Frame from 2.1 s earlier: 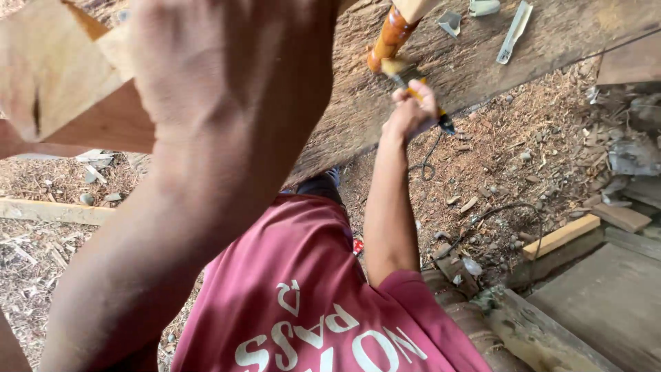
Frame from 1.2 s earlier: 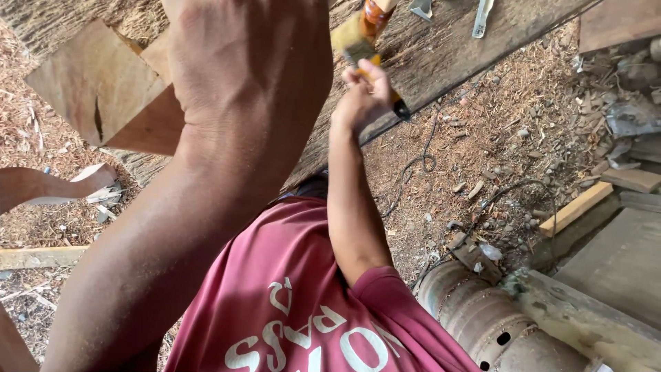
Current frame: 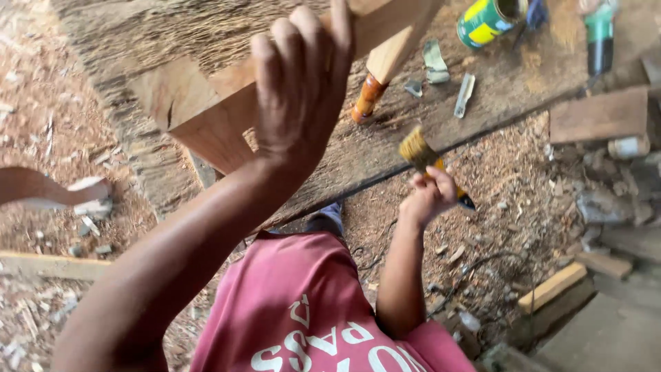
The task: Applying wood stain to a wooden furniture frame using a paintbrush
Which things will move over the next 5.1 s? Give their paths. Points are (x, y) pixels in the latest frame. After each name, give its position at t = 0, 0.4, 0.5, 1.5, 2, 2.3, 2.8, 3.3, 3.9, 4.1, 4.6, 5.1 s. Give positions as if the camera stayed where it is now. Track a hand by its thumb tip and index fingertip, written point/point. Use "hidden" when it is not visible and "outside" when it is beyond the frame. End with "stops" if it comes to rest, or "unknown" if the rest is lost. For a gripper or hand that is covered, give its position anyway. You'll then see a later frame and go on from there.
wooden furniture frame with turned legs: (238, 88) (388, 22) (380, 27) (297, 159) (301, 164) (306, 160) (278, 128) (280, 136) (283, 145) stops
yellow-handled paintbrush: (434, 167) (486, 174) (496, 171) hidden hidden hidden (461, 262) (478, 190) (540, 54) (561, 18) (514, 5) hidden
small dark folded sandpaper: (413, 88) (413, 88) (413, 88) (413, 88) (413, 88) (413, 88) (413, 88) (413, 88) (413, 88) (413, 88) (409, 88) (406, 152)
left hand: (319, 39)/(327, 1) (275, 30)/outside (290, 36)/(326, 9) (296, 135)/(303, 137) (303, 137)/(311, 138) (300, 135)/(318, 135) (303, 199)/(301, 167) unknown
right hand: (421, 180)/(430, 171) (479, 174)/(485, 172) (495, 171)/(499, 171) unknown

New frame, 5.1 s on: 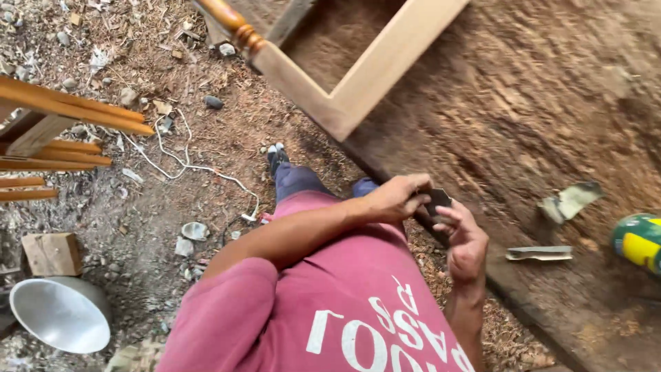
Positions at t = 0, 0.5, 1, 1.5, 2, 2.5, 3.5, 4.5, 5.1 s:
wooden furniture frame with turned legs: (398, 52) (398, 52) (398, 52) (398, 52) (398, 52) (398, 52) (363, 72) (373, 80) (373, 81)
small dark folded sandpaper: (437, 202) (239, 126) (242, 68) outside (220, 10) (241, 18) (300, 77) (360, 126) (302, 65)
left hand: (431, 200)/(428, 195) (227, 144)/(235, 136) (212, 60)/(206, 64) outside unknown
right hand: (450, 246)/(438, 210) (229, 152)/(236, 133) (257, 123)/(265, 95) outside outside/(236, 19) outside/(258, 31) (280, 64)/(313, 65) (348, 107)/(377, 116) (253, 42)/(312, 54)

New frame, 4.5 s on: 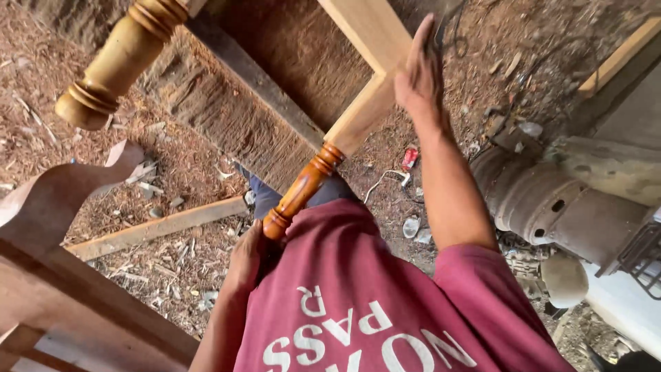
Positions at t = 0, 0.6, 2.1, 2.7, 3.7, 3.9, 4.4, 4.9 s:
wooden furniture frame with turned legs: (367, 26) (366, 26) (368, 32) (368, 37) (376, 42) (355, 19) (368, 16) (361, 6)
small dark folded sandpaper: (438, 39) (393, 101) (410, 97) (408, 82) (426, 70) (440, 49) (393, 94) (366, 120)
left hand: (275, 235)/(267, 237) (282, 240)/(273, 241) (255, 226)/(271, 232) (261, 227)/(281, 225) (268, 230)/(283, 237) (259, 226)/(275, 235) (259, 218)/(272, 219) (256, 216)/(276, 209)
right hand: (413, 55)/(433, 16) (362, 153)/(383, 91) (373, 148)/(397, 96) (379, 119)/(399, 77) (397, 103)/(414, 62) (404, 99)/(423, 43) (369, 144)/(364, 103) (368, 186)/(341, 138)

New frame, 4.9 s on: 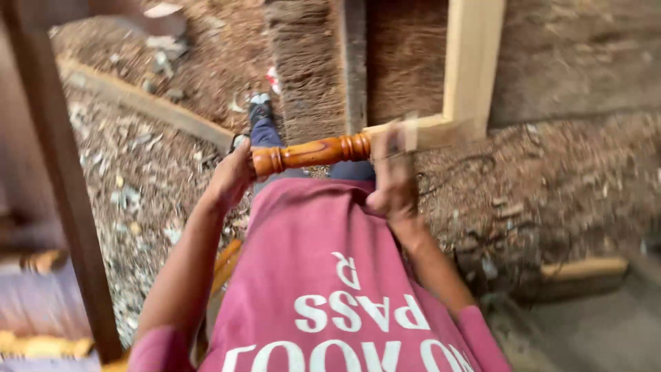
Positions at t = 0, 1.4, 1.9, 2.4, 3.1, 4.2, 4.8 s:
wooden furniture frame with turned legs: (473, 46) (468, 20) stops
small dark folded sandpaper: (405, 136) (640, 156) outside outside (632, 35) stops
larger gray-green sandpaper: hidden outside outside outside outside outside (544, 119)
left hand: (251, 139)/(271, 151) (534, 185)/(549, 158) (567, 21)/outside (527, 30)/(479, 41) (572, 106)/(577, 85) (640, 59)/(634, 46) (518, 119)/(514, 97)
right hand: (368, 187)/(383, 126) (640, 190)/(650, 147) outside outside outside outside (647, 143)/(539, 108)

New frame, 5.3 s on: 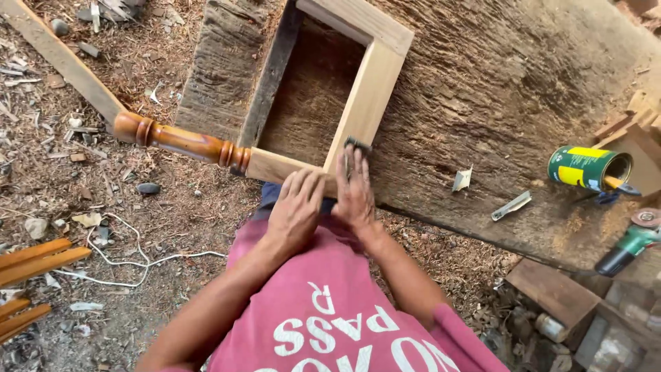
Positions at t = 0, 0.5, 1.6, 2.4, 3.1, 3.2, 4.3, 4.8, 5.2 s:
larger gray-green sandpaper: (357, 147) (360, 138) (373, 54) (347, 139) (398, 79) (404, 63) (462, 178) (397, 26) (418, 31)
left hand: (317, 202)/(323, 180) (317, 209)/(324, 183) (316, 209)/(321, 185) (316, 210)/(322, 187) (314, 214)/(324, 186) (314, 213)/(325, 186) (419, 67)/(407, 19) (347, 163)/(345, 136) (299, 184)/(316, 165)
right hand: (325, 203)/(340, 154) (353, 173)/(353, 135) (352, 95)/(364, 46) (339, 168)/(337, 134) (377, 113)/(390, 71) (386, 104)/(397, 64) (468, 192)/(460, 169) (368, 80)/(388, 12) (392, 68)/(412, 27)

